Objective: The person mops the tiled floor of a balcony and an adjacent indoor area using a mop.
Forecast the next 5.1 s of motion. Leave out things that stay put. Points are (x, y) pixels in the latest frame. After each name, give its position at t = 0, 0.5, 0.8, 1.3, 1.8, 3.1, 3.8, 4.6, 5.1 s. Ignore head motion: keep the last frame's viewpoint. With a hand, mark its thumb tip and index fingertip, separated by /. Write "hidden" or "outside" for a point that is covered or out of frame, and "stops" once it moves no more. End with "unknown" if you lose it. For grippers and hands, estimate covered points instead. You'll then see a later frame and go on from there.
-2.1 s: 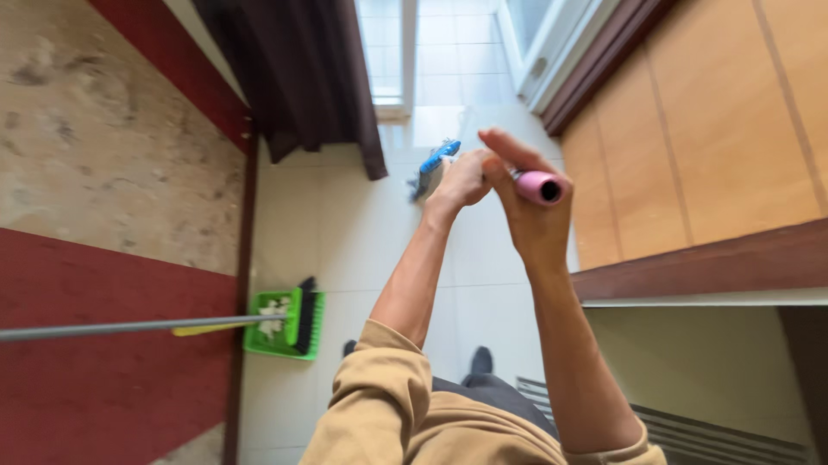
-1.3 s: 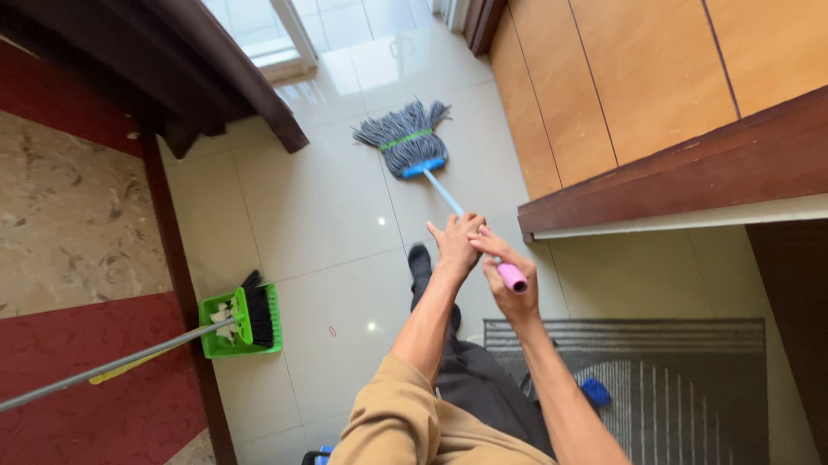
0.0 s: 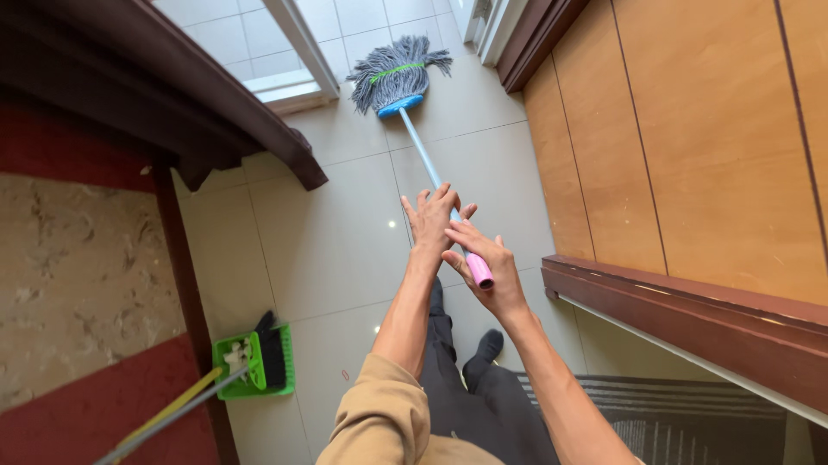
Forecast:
gray string mop with blue and pink handle: (400, 106) (436, 219) (428, 203) (385, 93) (344, 20) outside outside outside outside
left hand: (474, 210)/(455, 211) (504, 269)/(491, 273) (500, 261)/(490, 263) (452, 185)/(444, 186) (433, 120)/(426, 119) outside outside outside outside
right hand: (443, 258)/(448, 234) (504, 355)/(511, 329) (518, 335)/(514, 310) (453, 224)/(450, 207) (425, 122)/(419, 105) outside outside outside outside

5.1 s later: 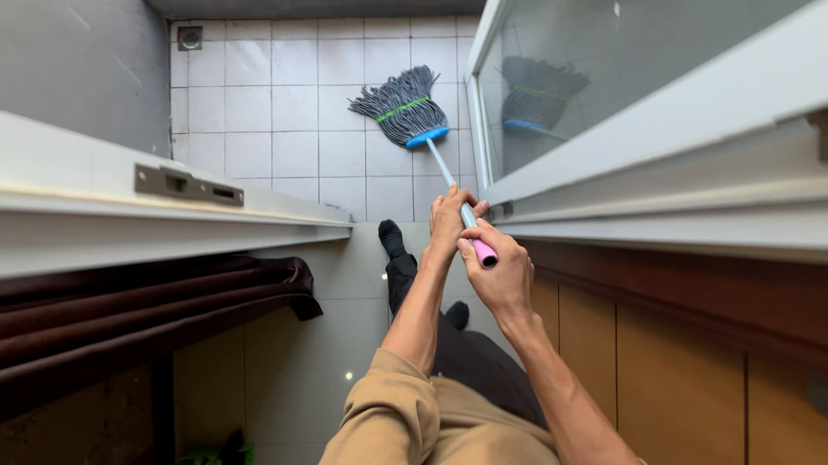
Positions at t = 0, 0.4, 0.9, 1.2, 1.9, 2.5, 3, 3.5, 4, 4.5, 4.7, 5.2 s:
gray string mop with blue and pink handle: (427, 138) (443, 170) (443, 52) outside (433, 59) (452, 229) (458, 206) (459, 127) (447, 26) (453, 8) (434, 36) (398, 163)
left hand: (487, 207)/(474, 207) (500, 243)/(493, 241) (481, 145)/(481, 144) (481, 102)/(478, 102) (481, 174)/(473, 166) (510, 294)/(500, 275) (495, 267)/(496, 264) (485, 212)/(488, 206) (473, 134)/(474, 128) (479, 112)/(472, 105) (473, 132)/(464, 129) (458, 240)/(448, 239)
right hand: (462, 243)/(465, 236) (501, 293)/(506, 266) (482, 151)/(487, 132) (473, 102)/(478, 88) (461, 202)/(466, 184) (500, 343)/(506, 326) (492, 319)/(500, 297) (476, 245)/(480, 230) (456, 150)/(461, 136) (442, 124)/(460, 111) (434, 148)/(454, 135) (414, 292)/(434, 268)

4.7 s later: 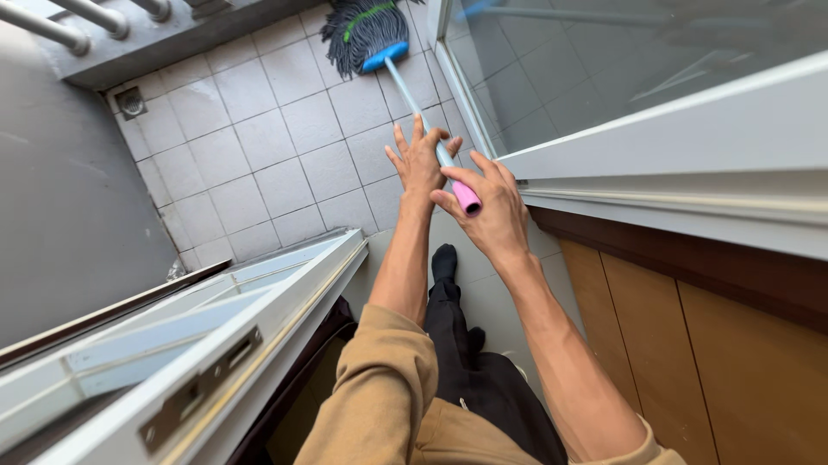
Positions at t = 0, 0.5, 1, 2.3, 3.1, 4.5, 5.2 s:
gray string mop with blue and pink handle: (386, 57) (392, 226) (409, 329) (319, 69) (296, 41) (425, 336) (370, 252)
left hand: (461, 144)/(449, 142) (481, 274)/(469, 272) (490, 342)/(478, 338) (408, 146)/(404, 149) (397, 130)/(387, 131) (570, 301)/(546, 294) (527, 245)/(512, 246)
right hand: (429, 201)/(446, 173) (459, 384)/(472, 341) outside/(492, 445) (393, 197)/(394, 171) (371, 179)/(376, 154) (633, 404)/(625, 338) (593, 300)/(600, 244)

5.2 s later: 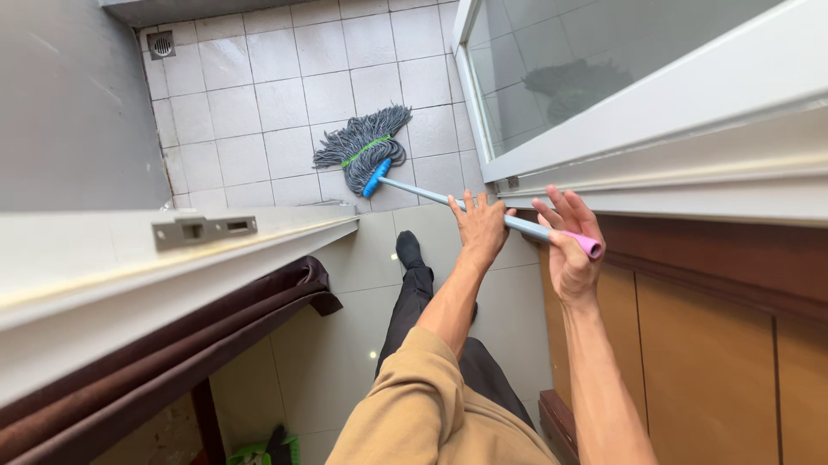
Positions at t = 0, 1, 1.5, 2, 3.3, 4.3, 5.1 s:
gray string mop with blue and pink handle: (378, 178) (268, 72) (322, 79) (419, 74) (228, 100) (332, 39) (375, 28)
left hand: (512, 210)/(499, 210) (356, 139)/(352, 134) (436, 132)/(433, 124) (519, 85)/(514, 76) (345, 120)/(349, 100) (452, 35)/(445, 33) (474, 52)/(483, 40)
right hand: (556, 237)/(570, 190) (344, 140)/(343, 115) (461, 111)/(463, 76) (544, 28)/outside (349, 60)/(337, 7) outside outside

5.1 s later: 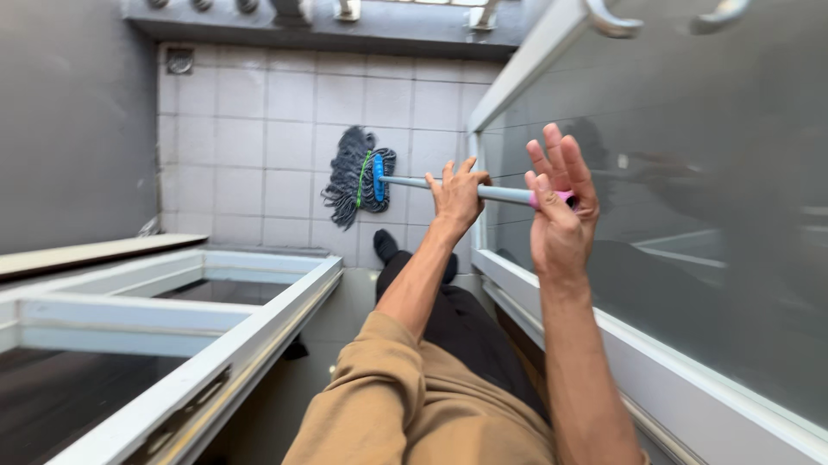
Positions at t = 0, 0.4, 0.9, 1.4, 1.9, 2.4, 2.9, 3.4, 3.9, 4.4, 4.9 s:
gray string mop with blue and pink handle: (379, 178) (261, 150) (137, 140) (117, 139) (202, 112) (387, 120) (399, 98) (322, 64) (159, 27) (96, 26) outside
left hand: (476, 197)/(488, 189) (394, 171)/(402, 149) (286, 155)/(280, 129) (256, 143)/(248, 134) (357, 111)/(346, 101) (517, 136)/(515, 125) (507, 143)/(522, 134) (456, 116)/(466, 112) (306, 86)/(310, 63) (242, 94)/(228, 80) (328, 32)/(319, 21)
right hand: (537, 180)/(564, 142) (420, 135)/(431, 85) (265, 103)/(264, 66) (229, 119)/(226, 86) (361, 92)/(365, 41) (571, 115)/(611, 54) (609, 89)/(637, 54) (527, 60)/(544, 30) (316, 26)/outside (212, 73)/(211, 60) outside

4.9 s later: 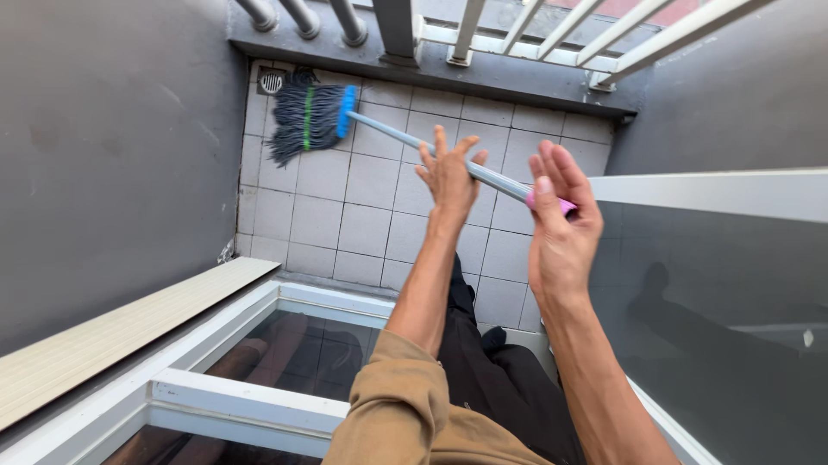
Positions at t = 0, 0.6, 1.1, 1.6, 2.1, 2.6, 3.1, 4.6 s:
gray string mop with blue and pink handle: (347, 112) (559, 265) (575, 382) (550, 417) outside outside outside outside
left hand: (486, 154)/(476, 138) (635, 317)/(629, 291) (633, 401)/(620, 387) (570, 411)/(571, 392) outside/(542, 464) outside outside outside
right hand: (541, 182)/(556, 147) (719, 427)/(763, 398) outside outside outside outside outside outside

